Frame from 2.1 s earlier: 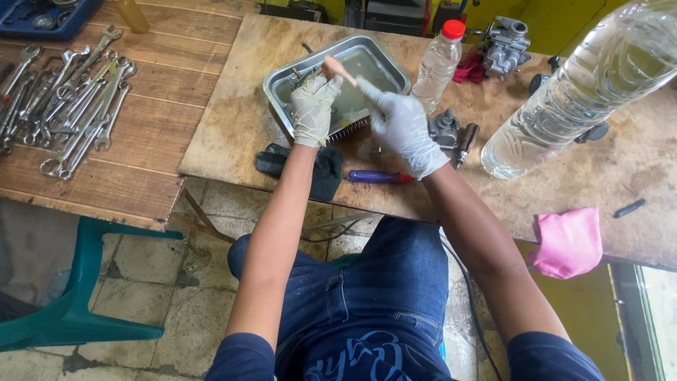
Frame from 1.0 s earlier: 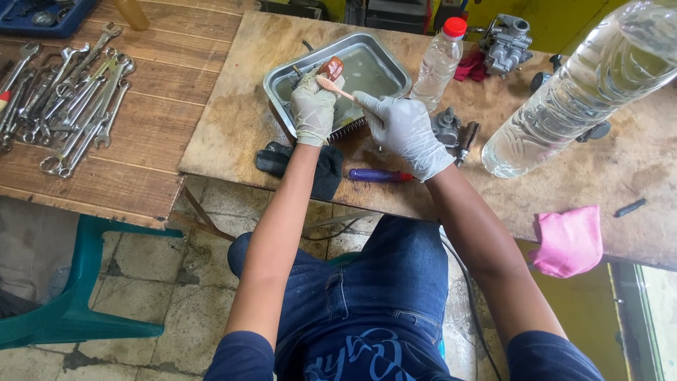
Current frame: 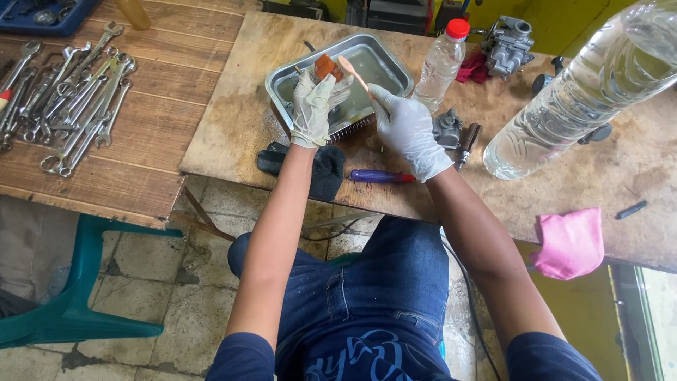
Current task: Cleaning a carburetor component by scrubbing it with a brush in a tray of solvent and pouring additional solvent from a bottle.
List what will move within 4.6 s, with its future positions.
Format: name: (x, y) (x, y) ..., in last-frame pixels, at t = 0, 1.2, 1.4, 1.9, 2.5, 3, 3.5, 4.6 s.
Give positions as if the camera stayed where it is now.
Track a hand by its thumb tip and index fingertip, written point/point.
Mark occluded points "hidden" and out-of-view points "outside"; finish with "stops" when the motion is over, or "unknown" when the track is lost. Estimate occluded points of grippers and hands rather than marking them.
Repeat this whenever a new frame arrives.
peach toothbrush: (366, 88) (363, 89) (363, 91) (358, 89) (353, 100) stops
left hand: (332, 75)/(329, 60) (351, 85)/(335, 65) (339, 83)/(328, 64) (320, 68)/(330, 61) (312, 67)/(334, 66) (312, 67)/(329, 86) (315, 69)/(337, 62) (317, 62)/(329, 55)
right hand: (374, 104)/(369, 85) (376, 108)/(370, 85) (372, 106)/(370, 92) (369, 106)/(364, 87) (364, 112)/(357, 95) (363, 115)/(357, 98) stops

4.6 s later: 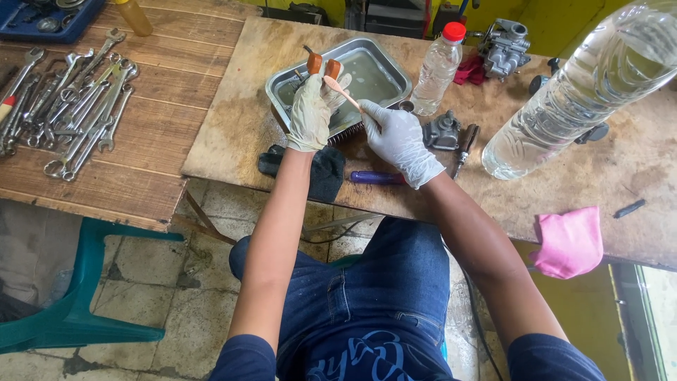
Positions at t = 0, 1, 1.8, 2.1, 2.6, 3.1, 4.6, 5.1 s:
peach toothbrush: (355, 104) (356, 106) (390, 159) (395, 168) stops
small clear bottle with red cap: (439, 70) (439, 70) (439, 70) (439, 70) (442, 69) (442, 47) (410, 74) (412, 75)
right hand: (363, 115)/(361, 101) (362, 116)/(361, 104) (406, 168)/(391, 152) (413, 141)/(404, 118) (428, 85)/(440, 54) (431, 56)/(442, 54) (402, 85)/(413, 80) (409, 83)/(412, 77)

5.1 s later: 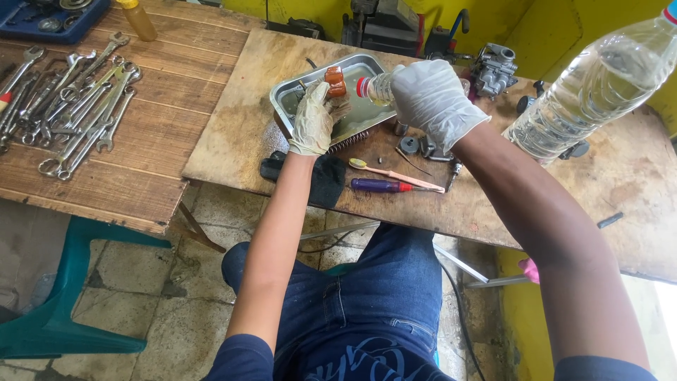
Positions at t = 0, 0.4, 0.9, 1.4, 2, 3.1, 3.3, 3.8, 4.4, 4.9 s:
small clear bottle with red cap: (411, 88) (402, 93) (407, 83) (413, 77) (405, 88) (400, 93) (400, 95) (400, 99) (401, 100) (412, 92)
right hand: (408, 96)/(411, 90) (397, 103)/(402, 94) (403, 96)/(413, 89) (408, 92)/(417, 80) (398, 99)/(409, 91) (392, 104)/(394, 91) (390, 106)/(392, 92) (388, 111)/(391, 97) (389, 107)/(392, 99) (406, 106)/(407, 93)

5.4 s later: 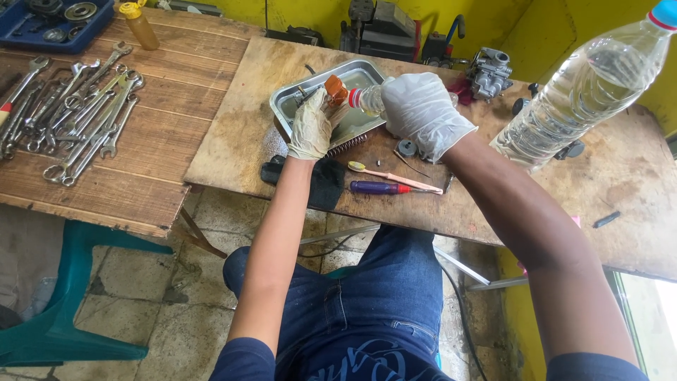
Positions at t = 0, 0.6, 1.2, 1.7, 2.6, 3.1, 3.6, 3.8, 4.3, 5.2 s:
orange carburetor float: (335, 90) (335, 88) (336, 88) (338, 90) (343, 92) (345, 93) (346, 95) stops
small clear bottle with red cap: (403, 99) (402, 102) (399, 94) (400, 97) (402, 97) (401, 98) (416, 83) (415, 87) (408, 95) (413, 83)
left hand: (324, 87)/(330, 84) (331, 93)/(333, 85) (343, 108)/(335, 83) (345, 113)/(339, 84) (349, 119)/(343, 84) stops
right hand: (390, 108)/(395, 97) (392, 116)/(394, 101) (393, 96)/(392, 100) (399, 95)/(396, 105) (402, 97)/(397, 108) (402, 96)/(397, 105) (407, 94)/(409, 94) (406, 101)/(407, 98) (401, 113)/(401, 106) (401, 89)/(405, 96)

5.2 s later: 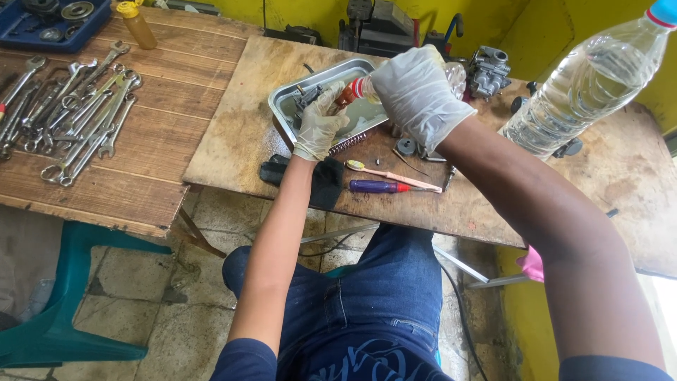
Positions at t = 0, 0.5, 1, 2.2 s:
right hand: (398, 88)/(402, 94) (405, 94)/(408, 96) (409, 85)/(408, 91) (399, 109)/(402, 95)

